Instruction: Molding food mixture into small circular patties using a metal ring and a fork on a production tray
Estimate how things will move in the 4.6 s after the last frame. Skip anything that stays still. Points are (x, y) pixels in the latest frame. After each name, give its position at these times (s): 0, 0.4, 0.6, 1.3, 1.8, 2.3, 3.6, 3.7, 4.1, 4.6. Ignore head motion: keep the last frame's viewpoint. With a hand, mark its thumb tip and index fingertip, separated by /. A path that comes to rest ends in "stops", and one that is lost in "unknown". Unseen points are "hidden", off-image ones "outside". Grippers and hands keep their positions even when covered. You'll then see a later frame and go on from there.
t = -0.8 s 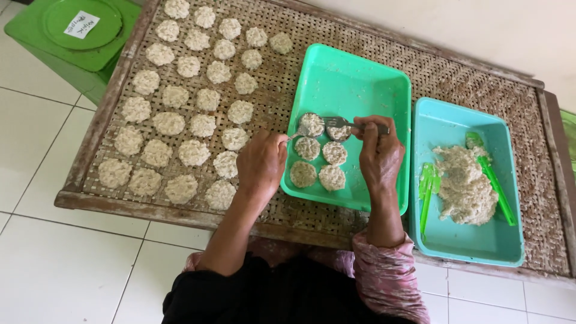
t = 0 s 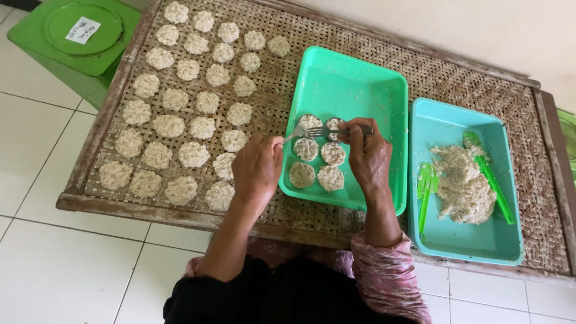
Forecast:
dark metal fork: (338, 131) (352, 130) (341, 133) (349, 123) (347, 122) (365, 136) (370, 129) (379, 131) (371, 128) (370, 128)
shiny silver fork: (288, 139) (292, 139) (291, 139) (290, 136) (297, 133) (298, 139) (313, 136) (313, 136) (313, 136) (323, 133)
left hand: (278, 149)/(281, 144) (283, 151)/(285, 145) (282, 151)/(284, 145) (282, 148)/(283, 143) (291, 141)/(292, 137) (291, 149)/(293, 143) (304, 146)/(305, 141) (303, 146)/(304, 141) (305, 146)/(305, 140) (318, 141)/(319, 136)
right hand: (356, 127)/(344, 129) (368, 128)/(358, 128) (361, 128)/(351, 129) (367, 121)/(358, 121) (367, 122)/(356, 121) (385, 133)/(374, 133) (393, 130)/(383, 126) (402, 133)/(392, 128) (394, 128)/(384, 125) (383, 131)/(374, 128)

